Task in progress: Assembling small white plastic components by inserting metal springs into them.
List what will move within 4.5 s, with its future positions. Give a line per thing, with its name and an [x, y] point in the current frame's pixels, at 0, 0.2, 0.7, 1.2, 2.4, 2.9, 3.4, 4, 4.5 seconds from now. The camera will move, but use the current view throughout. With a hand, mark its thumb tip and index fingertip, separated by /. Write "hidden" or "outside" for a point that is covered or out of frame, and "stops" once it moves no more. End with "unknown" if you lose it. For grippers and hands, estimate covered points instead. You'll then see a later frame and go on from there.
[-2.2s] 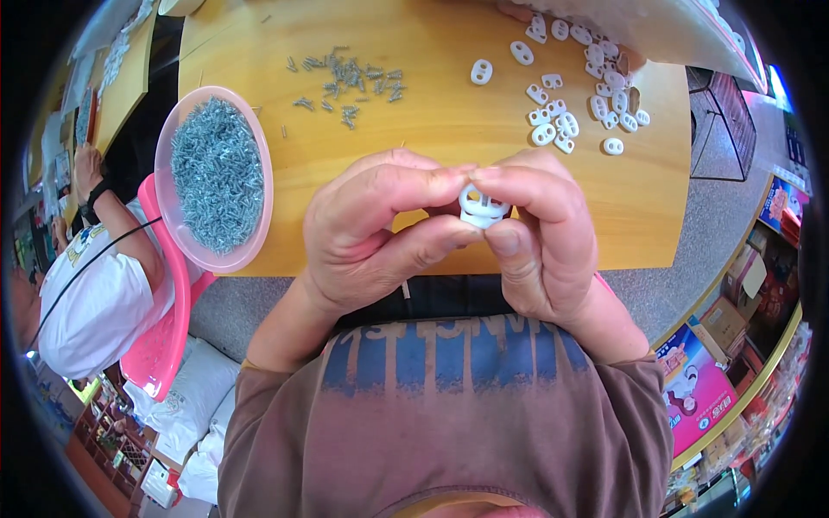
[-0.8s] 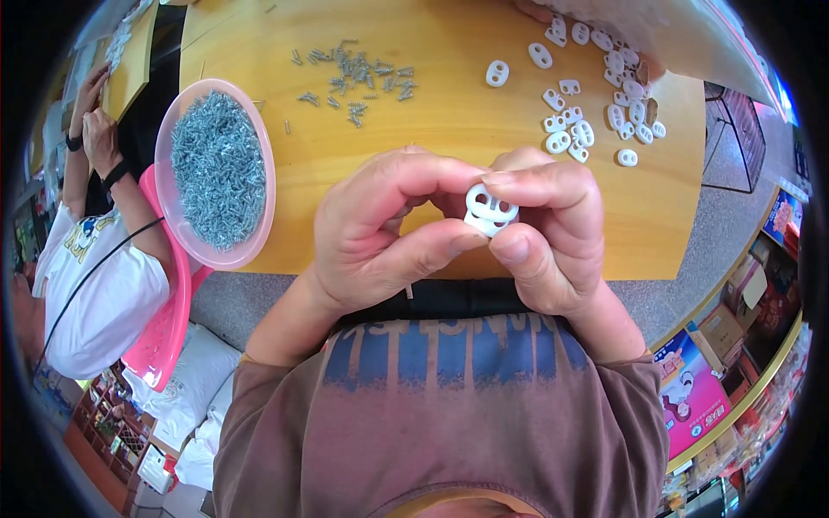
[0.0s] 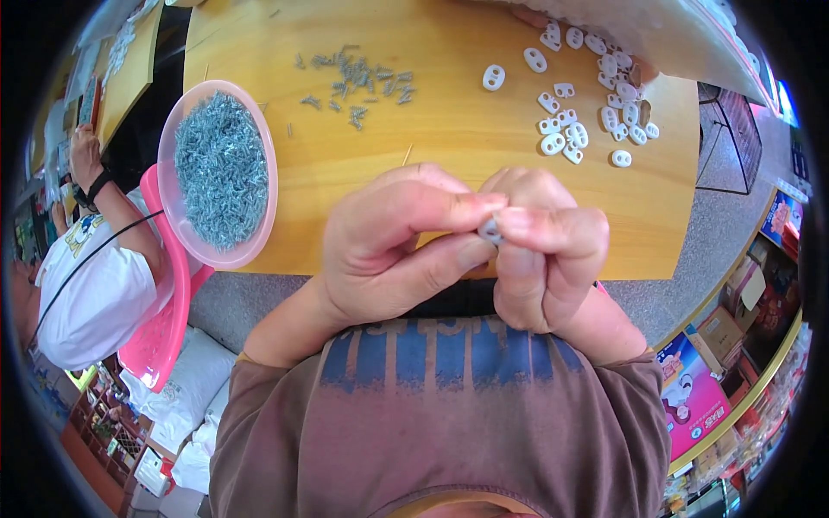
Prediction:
white plastic cord lock: [492, 229] [487, 223] [493, 203] [503, 225] [493, 240] [493, 225] [494, 197] outside hidden
left hand: [482, 252]/[486, 208] [480, 248]/[482, 201] [481, 227]/[487, 180] [487, 250]/[487, 200] [483, 258]/[489, 211] [476, 244]/[489, 192] [486, 225]/[494, 169] outside [374, 20]/[371, 5]
right hand: [487, 255]/[506, 223] [489, 235]/[502, 204] [492, 222]/[492, 183] [484, 260]/[501, 196] [502, 282]/[503, 233] [517, 234]/[516, 189] [510, 207]/[521, 160] [513, 190]/[515, 157] [468, 254]/[480, 232]

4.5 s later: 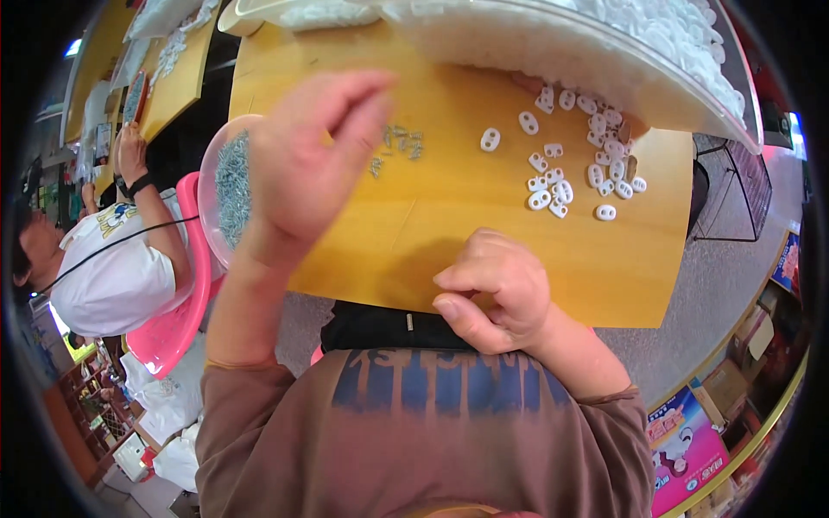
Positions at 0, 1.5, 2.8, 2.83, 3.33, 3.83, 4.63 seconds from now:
white two-hole plastic insert: [538, 162] hidden [455, 248] [452, 247] [426, 251] [395, 247] [430, 248]
left hand: [379, 99]/[378, 84] [531, 171]/[538, 162] [430, 260]/[437, 241] [432, 264]/[434, 241] [407, 264]/[405, 247] [362, 243]/[371, 244] [389, 253]/[386, 240]
right hand: [442, 293]/[450, 276] [427, 299]/[440, 296] [468, 240]/[456, 250] [465, 241]/[454, 250] [420, 261]/[420, 256] [436, 173]/[425, 142] [389, 102]/[393, 95]

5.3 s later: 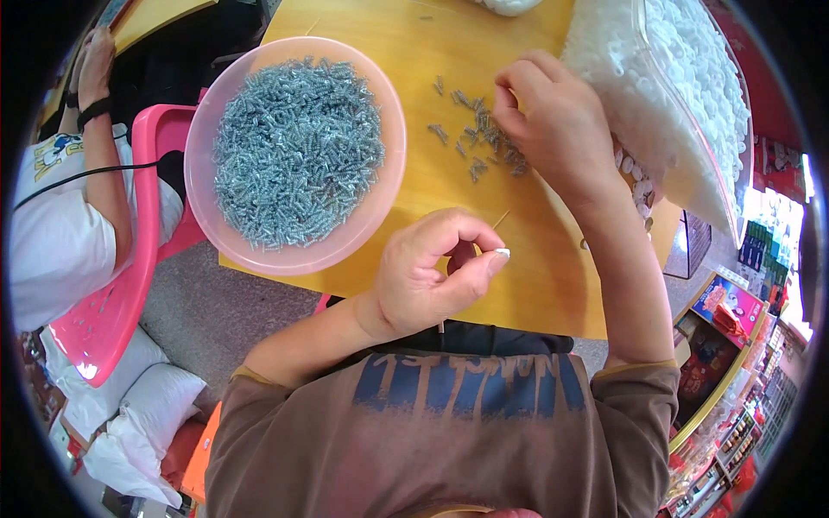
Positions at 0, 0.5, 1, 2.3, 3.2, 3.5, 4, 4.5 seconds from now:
white two-hole plastic insert: [501, 253] [500, 219] [516, 233] [515, 242] [516, 236] [518, 236] [503, 237] [532, 237]
small metal spring: hidden [532, 206] [531, 244] [528, 248] [533, 246] [525, 242] [516, 246] [540, 243]
left hand: [484, 264]/[488, 249] [489, 225]/[487, 199] [497, 232]/[506, 206] [504, 243]/[504, 222] [504, 240]/[505, 222] [507, 246]/[506, 221] [497, 240]/[494, 220] [525, 237]/[530, 207]
right hand: [516, 89]/[517, 82] [544, 214]/[552, 200] [552, 241]/[553, 223] [543, 248]/[550, 233] [558, 252]/[554, 228] [533, 247]/[533, 235] [532, 263]/[529, 253] [628, 259]/[635, 249]

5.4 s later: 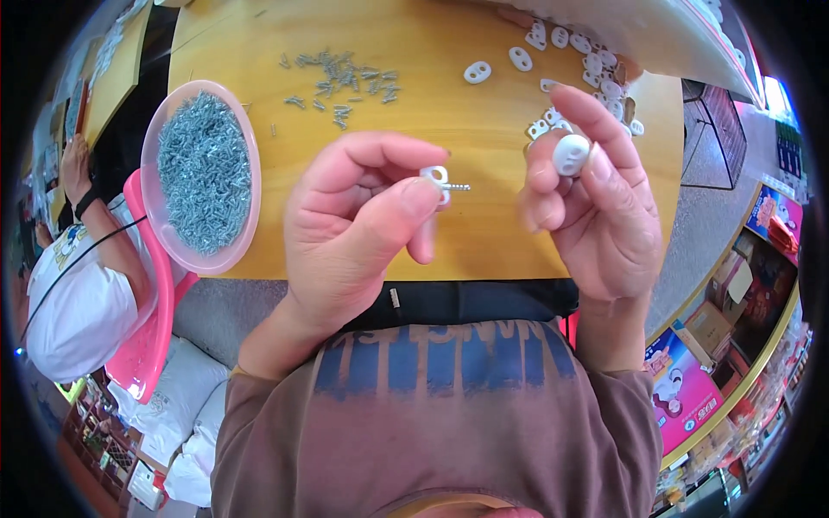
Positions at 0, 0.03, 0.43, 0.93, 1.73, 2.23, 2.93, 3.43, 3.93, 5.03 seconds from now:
white two-hole plastic insert: [437, 185] [436, 185] [426, 180] [452, 181] [447, 184] [457, 186] [461, 179] [472, 198] [463, 210] [473, 228]
small metal spring: [457, 188] [458, 187] [448, 181] [475, 182] [466, 184] hidden hidden hidden hidden hidden
white oval plastic shell: [570, 155] [561, 156] [518, 169] [504, 173] [489, 177] [489, 187] [491, 175] [496, 184] [476, 194] [485, 209]
left hand: [416, 191]/[427, 155] [416, 191]/[427, 155] [408, 187]/[420, 149] [436, 180]/[439, 147] [435, 183]/[435, 151] [449, 190]/[451, 159] [452, 190]/[459, 153] [456, 218]/[461, 163] [454, 229]/[460, 154] [454, 242]/[461, 179]
right hand: [605, 149]/[557, 104] [595, 150]/[545, 101] [547, 147]/[506, 136] [507, 210]/[524, 163] [482, 212]/[493, 170] [480, 221]/[498, 173] [511, 201]/[497, 157] [533, 203]/[504, 162] [513, 212]/[485, 178] [493, 263]/[480, 188]

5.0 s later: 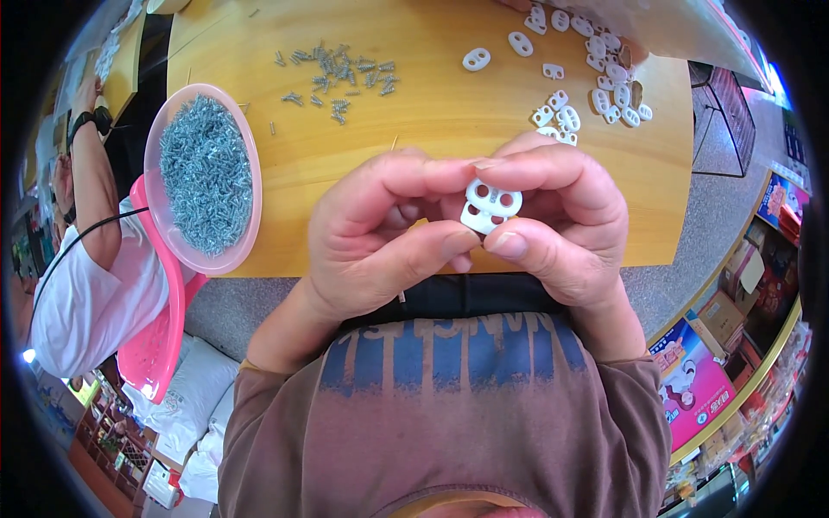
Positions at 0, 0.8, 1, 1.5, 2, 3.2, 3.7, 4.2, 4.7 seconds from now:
white two-hole plastic insert: [481, 218] [501, 227] [506, 235] [506, 225] [496, 209] hidden hidden hidden hidden
white oval plastic shell: [494, 197] [507, 209] [511, 217] [510, 208] [500, 191] hidden hidden hidden hidden
white oval plastic shell: [477, 60] [477, 60] [477, 60] [477, 60] [477, 60] [477, 60] [477, 60] [486, 93] [494, 127]
left hand: [461, 233]/[467, 167] [478, 245]/[478, 188] [480, 250]/[478, 197] [480, 239]/[479, 192] [476, 228]/[473, 169] unknown
right hand: [502, 254]/[487, 175] [497, 246]/[493, 179] [501, 255]/[496, 185] [516, 250]/[503, 182] [518, 225]/[493, 161] [486, 185]/[480, 169] [480, 191]/[478, 175] [486, 206]/[482, 191] [550, 164]/[529, 107]

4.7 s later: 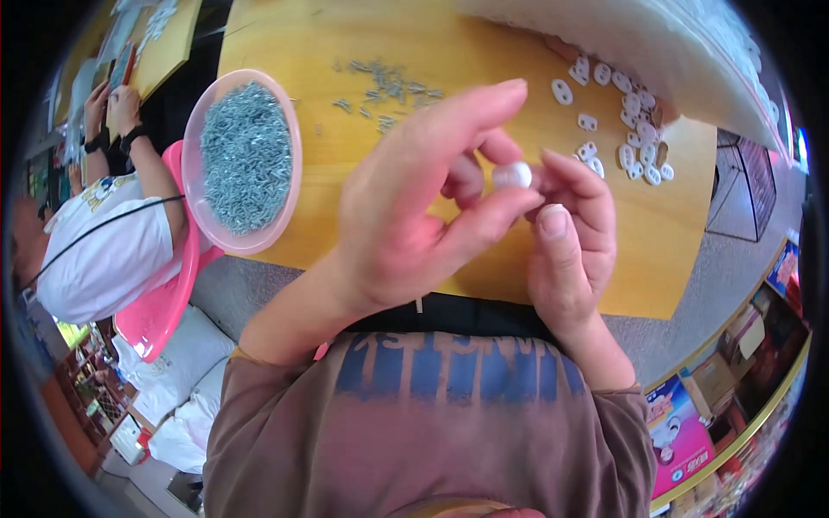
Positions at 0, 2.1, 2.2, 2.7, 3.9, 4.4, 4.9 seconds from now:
white oval plastic shell: [513, 176] [514, 202] [516, 200] [519, 194] [510, 199] [504, 206] hidden
small metal spring: hidden [394, 137] [394, 137] [398, 128] [385, 124] [437, 169] [484, 204]
left hand: [498, 190]/[498, 92] [390, 155]/[383, 142] [394, 152]/[386, 138] [391, 139]/[388, 133] [373, 141]/[375, 128] [423, 183]/[433, 151] [469, 217]/[479, 190]
right hand: [559, 212]/[550, 157] [537, 201]/[517, 195] [539, 199]/[520, 192] [543, 195]/[521, 187] [533, 199]/[513, 188] [530, 203]/[512, 185] [509, 213]/[498, 195]

